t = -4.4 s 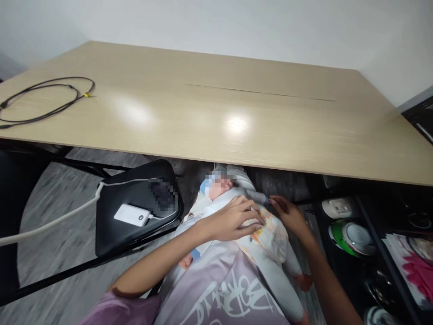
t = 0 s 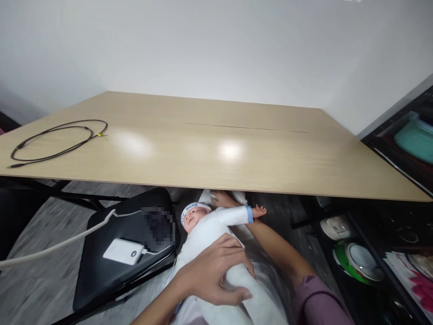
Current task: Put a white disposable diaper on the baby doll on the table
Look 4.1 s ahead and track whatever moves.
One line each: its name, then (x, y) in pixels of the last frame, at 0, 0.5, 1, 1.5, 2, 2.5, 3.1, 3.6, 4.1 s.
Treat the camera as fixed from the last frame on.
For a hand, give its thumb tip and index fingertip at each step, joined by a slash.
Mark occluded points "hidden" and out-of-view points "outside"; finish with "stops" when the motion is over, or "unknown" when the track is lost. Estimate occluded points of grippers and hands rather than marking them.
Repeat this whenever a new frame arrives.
baby doll in white outfit: (218, 251) (221, 256) (220, 267) (241, 207) (232, 152) (231, 131) (230, 123) (230, 120) (231, 116)
left hand: (251, 304)/(254, 279) (242, 279)/(250, 264) (182, 285)/(182, 258) (197, 201)/(195, 175) (208, 143)/(200, 138) (211, 125)/(202, 121) (204, 122)/(199, 115) (201, 124)/(195, 117) (224, 221)/(222, 222)

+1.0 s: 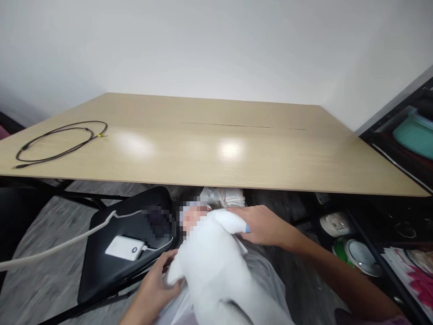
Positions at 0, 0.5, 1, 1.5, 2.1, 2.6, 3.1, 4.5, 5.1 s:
baby doll in white outfit: (215, 262) (235, 203) (229, 151) (229, 130) (227, 121) (227, 119) (227, 115) stops
white disposable diaper: (223, 198) (223, 198) (223, 198) (223, 198) (223, 198) (223, 198) (223, 198) (229, 185) (233, 190)
left hand: (179, 279)/(180, 254) (193, 198)/(191, 173) (205, 141)/(197, 137) (209, 124)/(200, 120) (202, 121)/(196, 114) (199, 123)/(193, 116) (220, 218)/(218, 219) (223, 192)/(223, 193) (224, 194)/(223, 203)
right hand: (243, 232)/(224, 213) (283, 177)/(273, 165) (258, 145)/(260, 143) (252, 129)/(254, 124) (255, 125)/(257, 124) (260, 126)/(262, 118) (258, 214)/(255, 212) (247, 186)/(249, 183) (267, 155)/(268, 161)

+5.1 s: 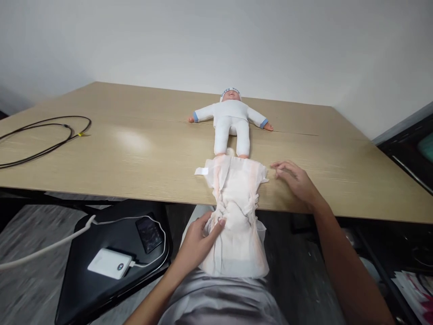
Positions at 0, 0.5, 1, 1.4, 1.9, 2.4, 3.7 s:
baby doll in white outfit: (231, 116) (231, 116) (231, 116) (231, 116) (231, 116) (231, 117) (226, 99)
white disposable diaper: (235, 212) (238, 216) (241, 215) (234, 209) (232, 205) (234, 204) (231, 155)
left hand: (225, 219)/(222, 226) (228, 220)/(226, 229) (233, 224)/(232, 233) (210, 218)/(215, 212) (221, 160)/(251, 159) (240, 154)/(249, 153) (243, 114)/(250, 102)
right hand: (278, 171)/(278, 177) (268, 180)/(266, 182) (256, 186)/(253, 176) (224, 201)/(222, 180) (223, 201)/(221, 181) (221, 200)/(221, 177) (229, 133)/(229, 132)

